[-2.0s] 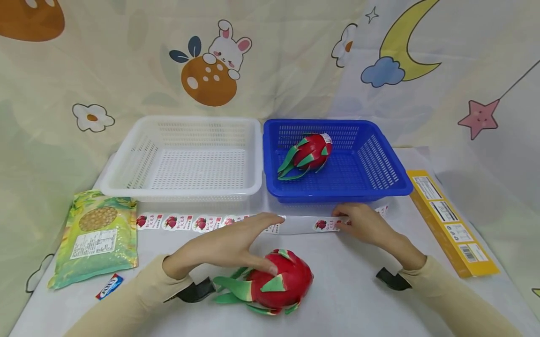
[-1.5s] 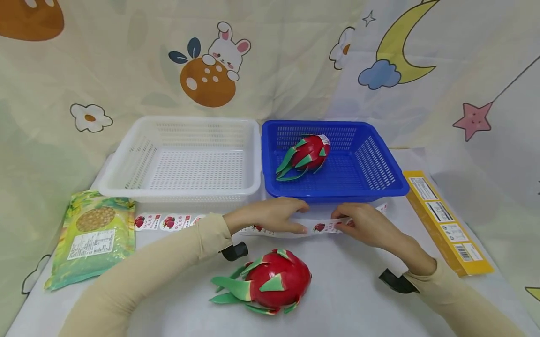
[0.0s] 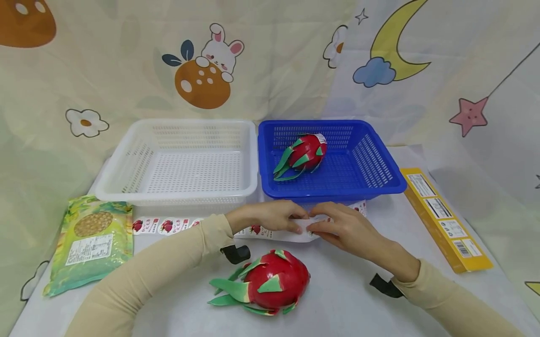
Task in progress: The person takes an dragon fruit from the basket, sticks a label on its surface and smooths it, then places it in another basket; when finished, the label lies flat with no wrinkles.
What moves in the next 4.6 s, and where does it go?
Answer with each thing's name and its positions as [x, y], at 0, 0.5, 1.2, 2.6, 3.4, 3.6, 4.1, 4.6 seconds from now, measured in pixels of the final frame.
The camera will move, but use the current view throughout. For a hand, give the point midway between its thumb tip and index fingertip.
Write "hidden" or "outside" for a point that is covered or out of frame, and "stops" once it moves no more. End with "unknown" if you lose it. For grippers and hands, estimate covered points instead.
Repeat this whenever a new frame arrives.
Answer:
white and red fruit label sticker: hidden hidden [341, 232] [298, 267] [299, 268] [299, 269] [300, 273] [300, 275]
left hand: [307, 233] [298, 232] [299, 222] [279, 273] [278, 273] [279, 272] [304, 281] [297, 285]
right hand: [314, 235] [330, 232] [351, 225] [300, 261] [293, 272] stops

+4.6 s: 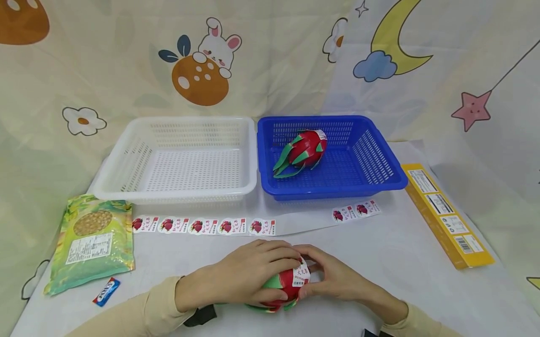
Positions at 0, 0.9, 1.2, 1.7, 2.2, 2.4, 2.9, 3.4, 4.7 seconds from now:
red dragon fruit with green leaves: [273, 284] [272, 280] [271, 281] [272, 280] [273, 280] [281, 272] [327, 191] [326, 163] [321, 174]
white and red fruit label sticker: [300, 272] [299, 270] [300, 271] [300, 271] [301, 274] [309, 266] [355, 186] [352, 154] [341, 173]
left hand: [297, 283] [282, 277] [278, 278] [279, 278] [280, 279] [288, 269] [331, 191] [336, 158] [328, 169]
right hand: [295, 271] [304, 251] [352, 211] [410, 165] [396, 173] stops

